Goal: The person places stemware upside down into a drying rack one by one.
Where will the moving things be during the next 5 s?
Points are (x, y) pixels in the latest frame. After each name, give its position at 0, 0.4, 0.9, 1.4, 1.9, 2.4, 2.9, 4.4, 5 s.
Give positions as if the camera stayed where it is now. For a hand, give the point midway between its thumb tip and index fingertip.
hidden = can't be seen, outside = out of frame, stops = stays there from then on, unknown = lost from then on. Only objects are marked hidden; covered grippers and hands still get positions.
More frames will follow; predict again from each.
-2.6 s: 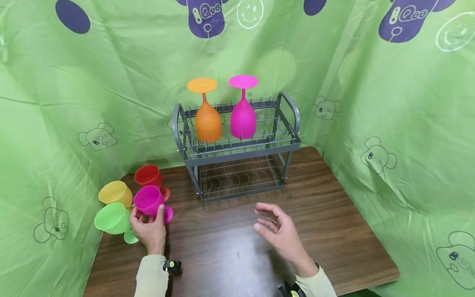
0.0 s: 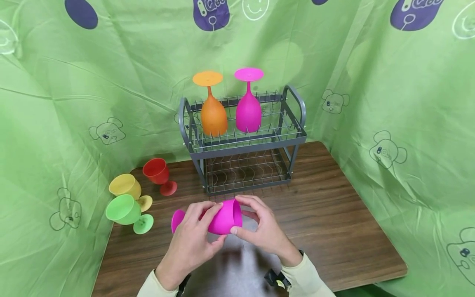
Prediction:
magenta plastic goblet: (217, 219) (217, 220) (220, 213) (221, 202) (221, 201) (217, 206) (217, 205) (241, 142) (265, 111)
left hand: (221, 223) (224, 226) (225, 219) (216, 212) (206, 208) (213, 209) (214, 207) (237, 143) (262, 110)
right hand: (232, 214) (234, 217) (239, 211) (245, 205) (245, 203) (240, 208) (240, 206) (292, 150) (302, 129)

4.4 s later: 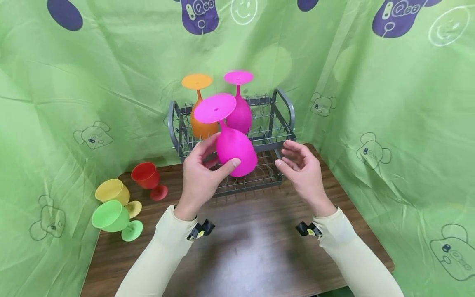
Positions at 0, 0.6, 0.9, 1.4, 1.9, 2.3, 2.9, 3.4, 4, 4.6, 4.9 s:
magenta plastic goblet: (232, 145) (254, 113) (263, 105) (269, 98) (271, 99) (272, 100) (270, 104) (271, 105) (270, 105) (266, 106) (266, 106)
left hand: (228, 146) (252, 112) (261, 104) (266, 96) (269, 98) (271, 101) (268, 106) (268, 108) (271, 106) (256, 124) (229, 147)
right hand: (282, 152) (292, 131) (289, 125) (287, 125) (290, 123) (290, 124) stops

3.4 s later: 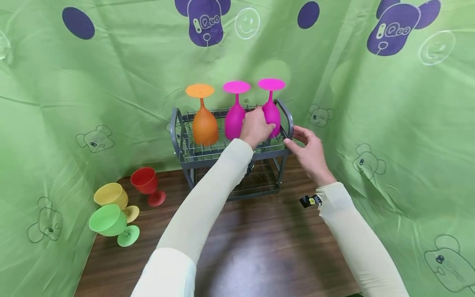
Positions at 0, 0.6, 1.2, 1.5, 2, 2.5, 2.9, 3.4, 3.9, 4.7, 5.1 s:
green plastic goblet: (113, 224) (113, 224) (113, 224) (113, 224) (113, 224) (113, 224) (113, 224) (112, 221) (112, 222) (133, 219) (165, 220)
left hand: (268, 117) (271, 115) (258, 132) (232, 153) (164, 186) (101, 229) (98, 231) (106, 224) (107, 225) (127, 219) (160, 222)
right hand: (288, 133) (289, 132) (288, 132) (289, 136) (294, 156) (273, 191) (265, 202) (258, 206) (256, 208) (251, 209) (233, 217)

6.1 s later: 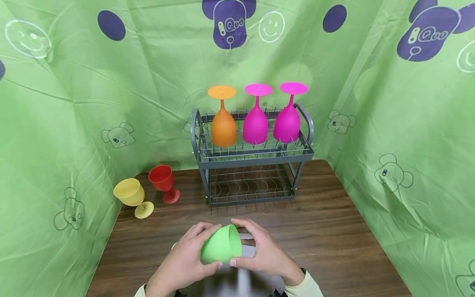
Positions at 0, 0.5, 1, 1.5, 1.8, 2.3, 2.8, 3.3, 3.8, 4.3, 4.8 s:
green plastic goblet: (217, 246) (217, 246) (218, 237) (225, 223) (226, 216) (220, 220) (217, 224) (214, 225) (220, 229) (225, 229) (226, 230)
left hand: (219, 248) (220, 247) (217, 239) (210, 236) (211, 237) (211, 226) (211, 225) (209, 225) (217, 227) (227, 230) (227, 230)
right hand: (229, 242) (227, 244) (234, 237) (245, 223) (248, 218) (242, 223) (239, 226) (239, 224) (231, 223) (224, 227) (222, 227)

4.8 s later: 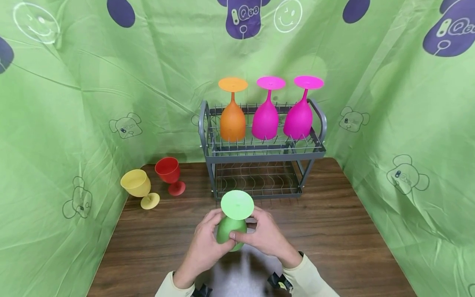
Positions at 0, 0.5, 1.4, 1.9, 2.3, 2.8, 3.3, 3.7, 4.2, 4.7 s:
green plastic goblet: (233, 227) (235, 216) (232, 195) (228, 186) (228, 180) stops
left hand: (234, 227) (220, 209) (195, 159) (200, 150) (204, 150) (204, 149) (204, 150) (201, 152) (188, 167) (170, 179)
right hand: (229, 224) (232, 213) (229, 194) (225, 184) (225, 179) (224, 180) (225, 180) (231, 178) (237, 185) (235, 195)

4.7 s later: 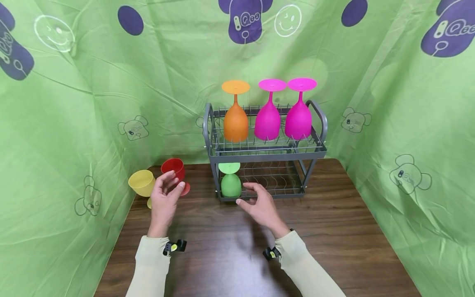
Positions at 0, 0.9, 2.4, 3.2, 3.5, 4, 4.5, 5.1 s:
yellow plastic goblet: (143, 186) (143, 186) (147, 187) (153, 194) (165, 199) (192, 207) (221, 218) (235, 224)
left hand: (175, 178) (138, 192) (140, 188) (145, 197) (157, 202) (183, 211) (213, 222) (229, 229)
right hand: (238, 194) (238, 206) (241, 218) (245, 217) (246, 217) (244, 217) (238, 218) (235, 224)

